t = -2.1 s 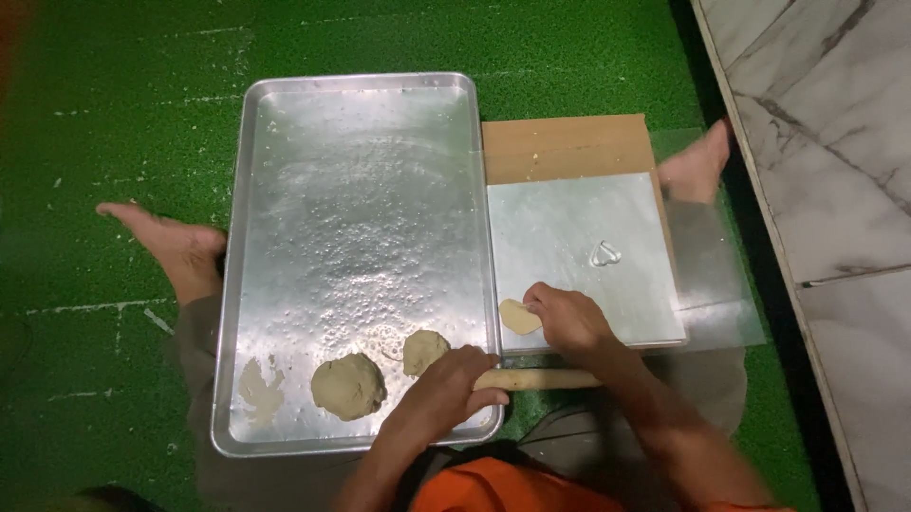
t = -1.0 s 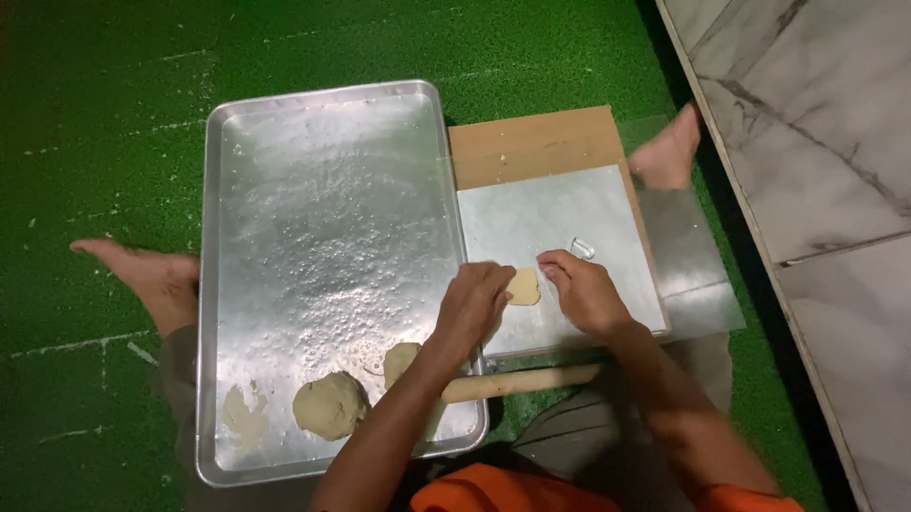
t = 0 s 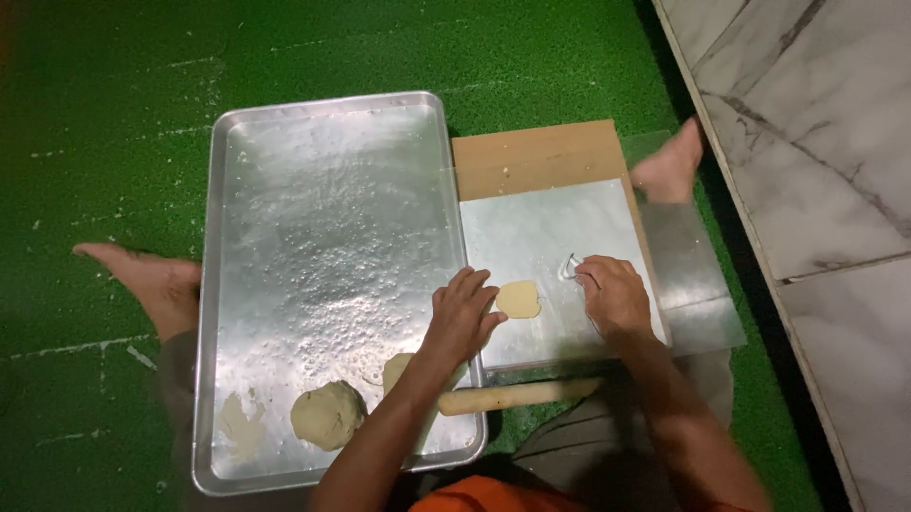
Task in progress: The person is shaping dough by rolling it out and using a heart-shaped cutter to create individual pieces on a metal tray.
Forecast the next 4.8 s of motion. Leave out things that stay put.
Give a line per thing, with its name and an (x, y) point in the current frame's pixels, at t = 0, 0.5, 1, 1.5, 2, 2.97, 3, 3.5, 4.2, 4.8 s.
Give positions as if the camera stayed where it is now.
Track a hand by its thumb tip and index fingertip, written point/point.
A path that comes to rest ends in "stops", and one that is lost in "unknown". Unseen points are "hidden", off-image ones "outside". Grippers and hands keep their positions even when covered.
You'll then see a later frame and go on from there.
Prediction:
metal heart-shaped cutter: (572, 267) (522, 298) (522, 297) (521, 299) (526, 304) (518, 301) (518, 300) (520, 296) (519, 294) (520, 306)
left hand: (506, 314)/(497, 290) (512, 309)/(507, 291) (514, 308)/(513, 286) (519, 307)/(522, 291) (526, 314)/(525, 299) (511, 299)/(508, 290) (511, 300)/(509, 291) (509, 299)/(515, 285) (508, 294)/(513, 293) (509, 313)/(512, 300)
right hand: (581, 278)/(576, 272) (526, 310)/(528, 308) (530, 305)/(530, 289) (531, 305)/(527, 299) (537, 307)/(541, 315) (527, 299)/(523, 295) (527, 301)/(523, 296) (527, 297)/(523, 288) (527, 300)/(521, 285) (528, 317)/(528, 292)

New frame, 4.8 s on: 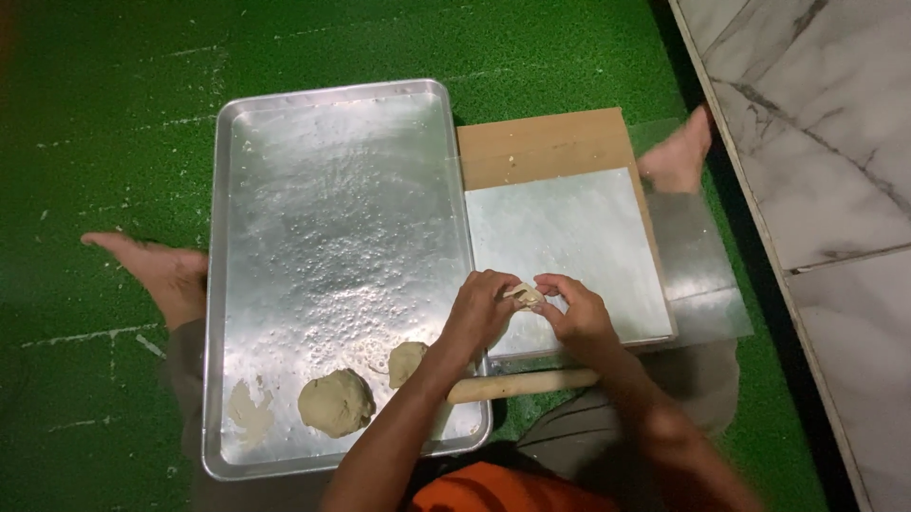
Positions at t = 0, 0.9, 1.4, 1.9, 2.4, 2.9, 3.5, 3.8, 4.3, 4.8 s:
metal heart-shaped cutter: (528, 296) (531, 294) (526, 289) (523, 291) (517, 291) (521, 291) (517, 302) (520, 297) (522, 311) (518, 321)
small flattened dough piece: (524, 297) (528, 297) (525, 296) (519, 296) (514, 296) (515, 297) (513, 299) (517, 296) (518, 312) (513, 318)
left hand: (517, 304)/(520, 290) (517, 295)/(517, 289) (509, 286)/(513, 289) (504, 284)/(508, 290) (496, 282)/(505, 290) (504, 292)/(500, 281) (500, 309)/(500, 290) (517, 316)/(509, 298) (506, 318)/(503, 320) (511, 348)/(501, 317)
right hand: (536, 308)/(537, 283) (539, 304)/(540, 287) (538, 297)/(536, 277) (529, 299)/(525, 292) (525, 297)/(522, 300) (526, 298)/(524, 302) (526, 310)/(524, 291) (537, 297)/(533, 279) (537, 328)/(533, 327) (528, 341)/(535, 324)

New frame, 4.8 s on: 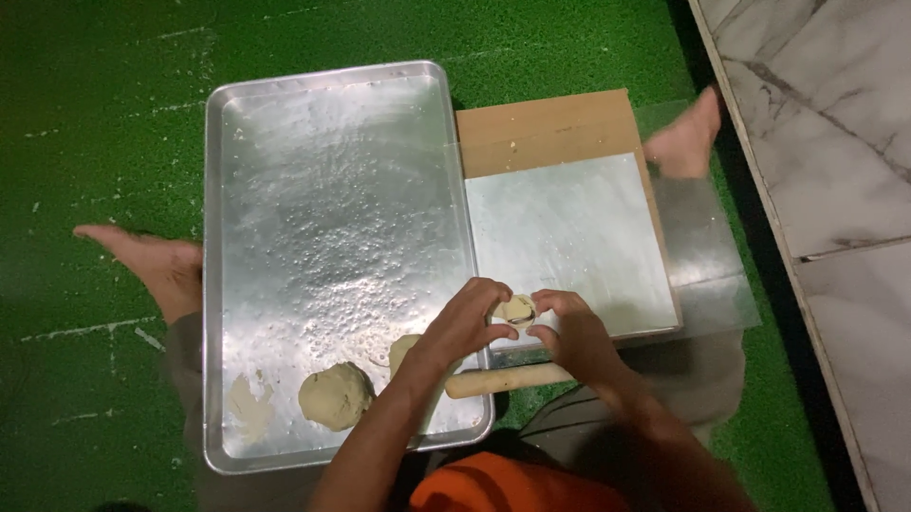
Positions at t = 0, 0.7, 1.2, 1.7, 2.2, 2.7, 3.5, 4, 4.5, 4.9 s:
metal heart-shaped cutter: (521, 310) (529, 296) (530, 293) (524, 293) (537, 294) (560, 294) (579, 286) (543, 294) (550, 303) (549, 291)
left hand: (513, 337)/(504, 306) (516, 303)/(515, 296) (517, 301)/(517, 296) (509, 296)/(511, 290) (509, 294)/(514, 292) (513, 296)/(518, 290) (503, 284)/(503, 275) (495, 283)/(504, 275) (512, 281)/(514, 283) (505, 280)/(509, 278)
right hand: (531, 330)/(538, 312) (541, 302)/(540, 294) (553, 298)/(550, 297) (539, 299)/(540, 303) (535, 302)/(537, 308) (566, 287)/(562, 298) (583, 285)/(571, 277) (544, 292)/(537, 285) (554, 301)/(568, 310) (542, 283)/(549, 285)

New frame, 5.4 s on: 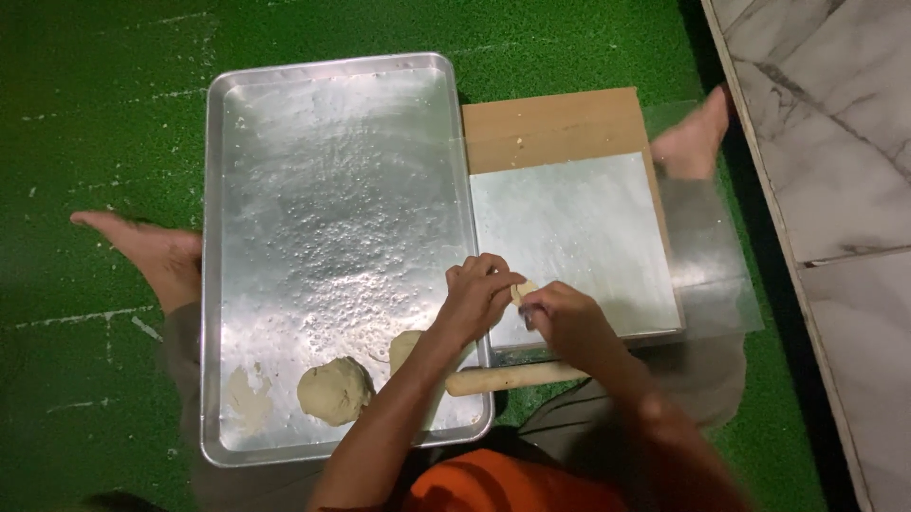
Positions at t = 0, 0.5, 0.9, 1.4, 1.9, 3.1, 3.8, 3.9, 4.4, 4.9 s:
metal heart-shaped cutter: (530, 317) (582, 288) hidden hidden hidden hidden hidden hidden hidden hidden
left hand: (513, 292)/(523, 284) (511, 300)/(509, 298) (511, 292)/(508, 277) (510, 299)/(510, 292) (506, 295)/(513, 288) (524, 316)/(512, 279) (507, 306)/(510, 289) (507, 306)/(510, 290) (504, 304)/(508, 291) (504, 300)/(509, 288)
right hand: (532, 311)/(528, 309) (589, 291)/(578, 273) (545, 280)/(529, 277) (532, 284)/(516, 282) (531, 288)/(512, 284) (531, 299)/(518, 282) (521, 304)/(514, 276) (521, 305)/(514, 277) (523, 303)/(512, 279) (529, 301)/(525, 273)

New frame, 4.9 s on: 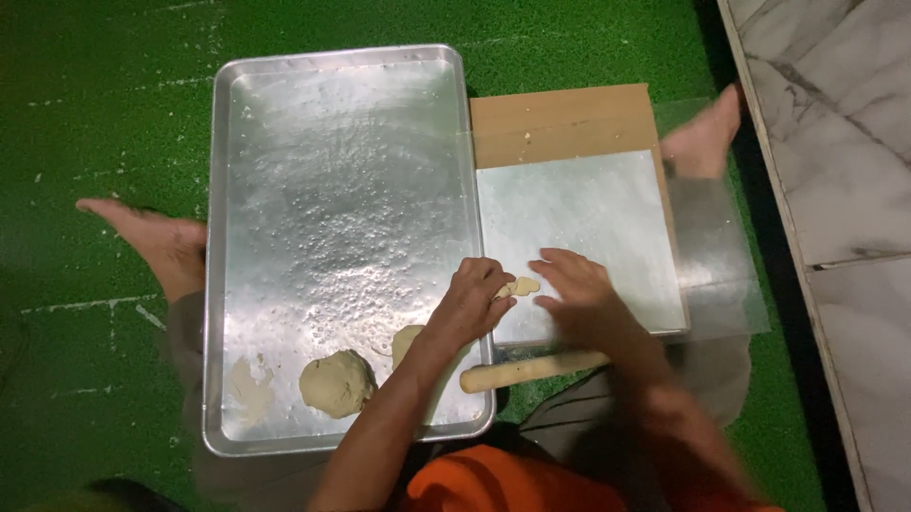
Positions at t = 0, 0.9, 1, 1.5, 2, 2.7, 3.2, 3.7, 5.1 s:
metal heart-shaped cutter: hidden (572, 300) (569, 299) (560, 301) (557, 306) (538, 286) (531, 286) (531, 284) (535, 290)
left hand: (510, 297)/(516, 285) (519, 300)/(517, 269) (514, 298)/(513, 265) (544, 323)/(547, 310) (558, 328)/(562, 327) (515, 296)/(521, 279) (516, 298)/(517, 280) (518, 298)/(518, 281) (502, 298)/(511, 298)
right hand: (536, 298)/(532, 270) (585, 302)/(579, 288) (581, 303)/(579, 293) (565, 313)/(562, 314) (567, 319)/(565, 315) (551, 287)/(548, 281) (546, 295)/(539, 281) (541, 293)/(539, 277) (527, 307)/(525, 271)

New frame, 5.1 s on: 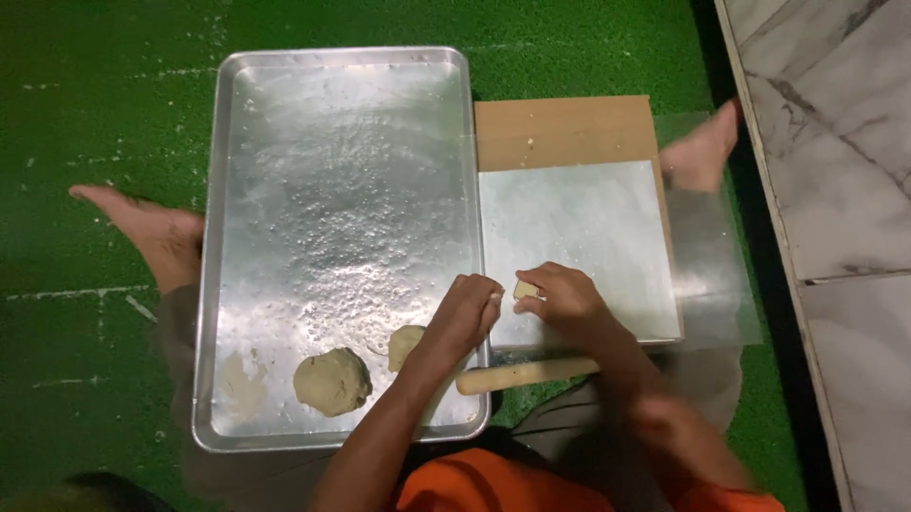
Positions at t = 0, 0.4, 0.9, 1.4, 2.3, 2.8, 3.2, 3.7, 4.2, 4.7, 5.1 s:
metal heart-shaped cutter: (527, 292) (521, 289) (523, 289) (571, 270) stops
heart-shaped dough piece: (525, 290) (521, 289) (522, 287) (514, 290) (514, 290) (517, 290) (503, 299) (494, 307) (491, 311) (443, 242) (434, 150)
left hand: (494, 298)/(503, 298) (511, 305)/(503, 282) (515, 302)/(511, 280) (481, 305)/(493, 282) (455, 353)/(464, 339) (508, 311)/(499, 280) (499, 315)/(498, 279) (488, 318)/(496, 286) (492, 326)/(493, 291) (446, 251)/(450, 229) (437, 158)/(430, 148)
right hand: (518, 308)/(517, 273) (528, 310)/(528, 277) (524, 298)/(523, 279) (573, 278)/(580, 265) (534, 305)/(533, 281) (520, 299)/(521, 284) (509, 309)/(510, 288) (500, 320)/(500, 287) (503, 320)/(502, 300) (522, 314)/(520, 296) (560, 315)/(559, 299)

